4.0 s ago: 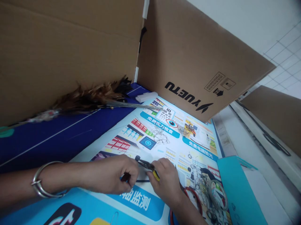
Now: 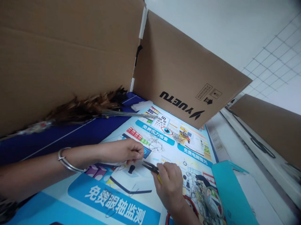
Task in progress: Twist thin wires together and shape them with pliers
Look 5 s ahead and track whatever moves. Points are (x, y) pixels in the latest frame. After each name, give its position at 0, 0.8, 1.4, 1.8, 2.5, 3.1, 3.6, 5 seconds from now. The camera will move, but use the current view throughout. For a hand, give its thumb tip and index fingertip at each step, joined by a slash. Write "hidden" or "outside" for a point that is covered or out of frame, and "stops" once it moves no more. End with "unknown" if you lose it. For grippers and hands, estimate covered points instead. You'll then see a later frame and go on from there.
yellow-handled pliers: (155, 169) (159, 168) (157, 171) (157, 171) (154, 173) (154, 173) (154, 173) (151, 177)
thin silver wire piece: (142, 160) (147, 160) (144, 164) (143, 165) (141, 165) (140, 165) (140, 166) (139, 169)
left hand: (144, 158)/(138, 161) (149, 154)/(146, 161) (150, 157)/(142, 166) (151, 158)/(142, 166) (149, 159)/(140, 166) (148, 161)/(139, 166) (148, 159)/(140, 165) (142, 164)/(137, 171)
right hand: (155, 171)/(157, 165) (157, 170)/(162, 163) (155, 174)/(160, 166) (155, 174)/(159, 165) (158, 173)/(158, 167) (159, 173)/(157, 167) (159, 173)/(157, 167) (148, 182)/(152, 183)

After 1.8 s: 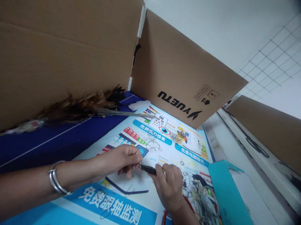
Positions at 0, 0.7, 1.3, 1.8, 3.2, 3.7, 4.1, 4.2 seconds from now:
yellow-handled pliers: (154, 171) (151, 172) (151, 173) (151, 173) (148, 177) (148, 174) stops
thin silver wire piece: (140, 164) (137, 165) (137, 165) (137, 166) (135, 169) (135, 164) stops
left hand: (148, 158)/(139, 166) (146, 159)/(137, 166) (145, 161)/(136, 166) (145, 159)/(136, 165) (139, 163)/(133, 171) (138, 159)/(134, 165) stops
right hand: (152, 173)/(157, 165) (155, 173)/(155, 167) (156, 173)/(154, 167) (156, 173)/(154, 167) (145, 182)/(149, 183) (145, 178)/(147, 173) (149, 174)/(150, 170) (149, 175)/(151, 169)

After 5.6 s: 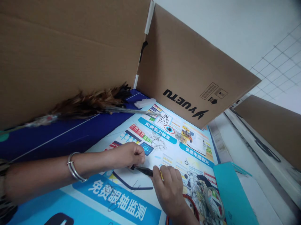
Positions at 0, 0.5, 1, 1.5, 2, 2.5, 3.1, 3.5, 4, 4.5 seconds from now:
thin silver wire piece: (136, 166) (137, 165) (138, 164) (140, 163) (141, 165) (141, 167) (134, 151) (130, 149) stops
left hand: (145, 161)/(142, 164) (143, 161)/(141, 164) (144, 158)/(140, 163) (145, 157)/(142, 163) (143, 159)/(141, 165) (140, 162)/(140, 167) (131, 150)/(129, 156) (123, 150)/(120, 154) stops
right hand: (156, 174)/(154, 167) (156, 174)/(154, 168) (150, 175)/(153, 171) (148, 177)/(151, 175) (147, 179)/(148, 176) (147, 181)/(149, 185) (145, 181)/(147, 177) stops

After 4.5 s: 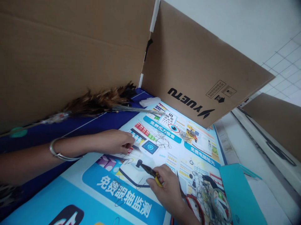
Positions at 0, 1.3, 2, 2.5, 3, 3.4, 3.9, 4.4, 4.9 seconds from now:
yellow-handled pliers: (153, 173) (160, 167) (160, 168) (160, 167) (161, 168) (160, 168) (159, 168) (158, 168) (156, 169)
thin silver wire piece: hidden hidden hidden hidden hidden (149, 169) (148, 160) (144, 158) (143, 158)
left hand: (129, 150)/(127, 150) (137, 186)/(141, 188) (138, 184)/(142, 184) (137, 183)/(142, 185) (138, 175)/(138, 180) (151, 171)/(144, 172) (148, 166)/(146, 161) (149, 154)/(149, 156) (149, 154)/(146, 152)
right hand: (149, 179)/(151, 173) (156, 172)/(157, 168) stops

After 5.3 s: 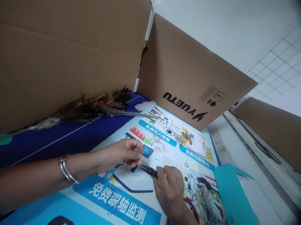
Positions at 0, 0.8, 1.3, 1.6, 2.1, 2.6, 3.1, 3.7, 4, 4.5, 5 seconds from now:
yellow-handled pliers: (153, 173) (151, 176) (151, 176) (150, 176) (150, 176) (150, 175) (150, 176) (150, 178) (151, 175) stops
thin silver wire piece: (141, 162) (139, 168) (139, 168) (138, 168) (138, 169) (138, 168) (137, 168) (137, 170) (139, 163) (138, 166) (137, 167)
left hand: (144, 154)/(140, 155) (144, 161)/(140, 160) (143, 161)/(140, 159) (142, 162)/(142, 159) (142, 162)/(141, 159) (143, 162)/(140, 158) (143, 165)/(140, 162) (139, 167)/(138, 167) (140, 160)/(138, 159) (145, 160)/(140, 158) (145, 160)/(140, 158)
right hand: (155, 175)/(156, 168) (158, 177)/(155, 170) (155, 177)/(155, 170) (156, 177)/(154, 170) (157, 177)/(155, 170) (157, 176)/(155, 170) (149, 179)/(152, 179) (147, 186)/(149, 183) (149, 178)/(151, 174) (154, 176)/(154, 169) (155, 176)/(154, 169)

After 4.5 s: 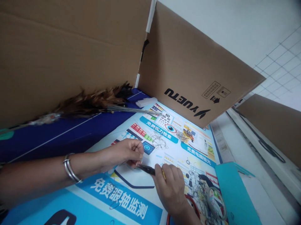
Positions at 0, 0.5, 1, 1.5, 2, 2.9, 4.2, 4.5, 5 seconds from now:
yellow-handled pliers: (151, 171) (151, 170) (150, 171) (150, 171) (150, 172) (149, 173) (143, 180) stops
thin silver wire piece: (139, 162) (139, 163) (138, 165) (138, 165) (138, 165) (140, 162) (135, 157) (124, 146) (125, 148)
left hand: (146, 156)/(142, 155) (146, 157)/(142, 154) (147, 158)/(142, 155) (146, 159)/(142, 156) (145, 159)/(142, 156) (143, 159)/(142, 158) (130, 158)/(132, 162) (122, 145)/(122, 146) (121, 149)/(122, 152)
right hand: (156, 173)/(156, 166) (157, 173)/(155, 166) (158, 173)/(154, 166) (157, 173)/(154, 166) (158, 174)/(155, 166) (147, 176)/(150, 175) (141, 185)/(144, 178) (141, 186)/(144, 180) (142, 184)/(144, 180)

